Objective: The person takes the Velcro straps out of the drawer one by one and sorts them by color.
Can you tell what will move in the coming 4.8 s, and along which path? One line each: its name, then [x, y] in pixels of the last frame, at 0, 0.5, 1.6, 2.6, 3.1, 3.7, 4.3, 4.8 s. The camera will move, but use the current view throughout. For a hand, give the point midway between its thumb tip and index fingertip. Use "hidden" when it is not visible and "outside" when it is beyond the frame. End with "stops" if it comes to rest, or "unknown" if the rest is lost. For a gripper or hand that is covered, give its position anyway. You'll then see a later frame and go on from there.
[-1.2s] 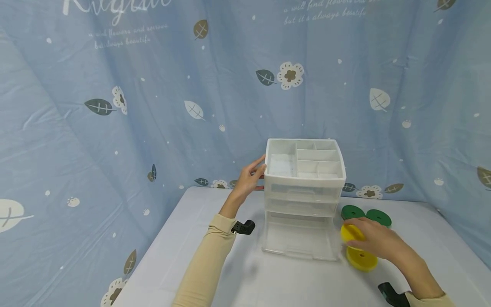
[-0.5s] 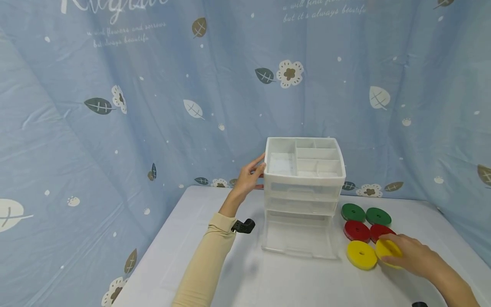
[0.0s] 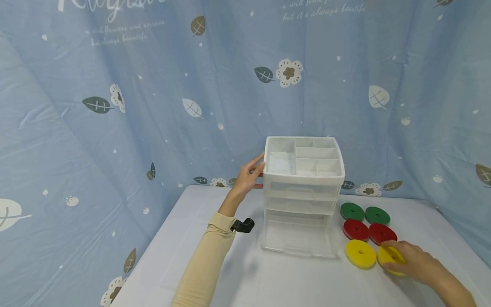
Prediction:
right hand: [384, 263] [382, 263] [382, 265] [343, 261] [313, 264] [299, 257] [300, 252] [300, 251]

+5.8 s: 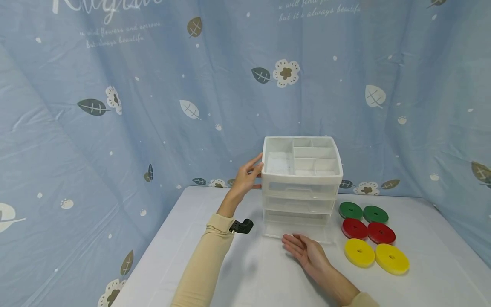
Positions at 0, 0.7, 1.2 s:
clear plastic drawer: [298, 227] [298, 220] [297, 217]
right hand: [297, 236] [296, 225] [297, 221]

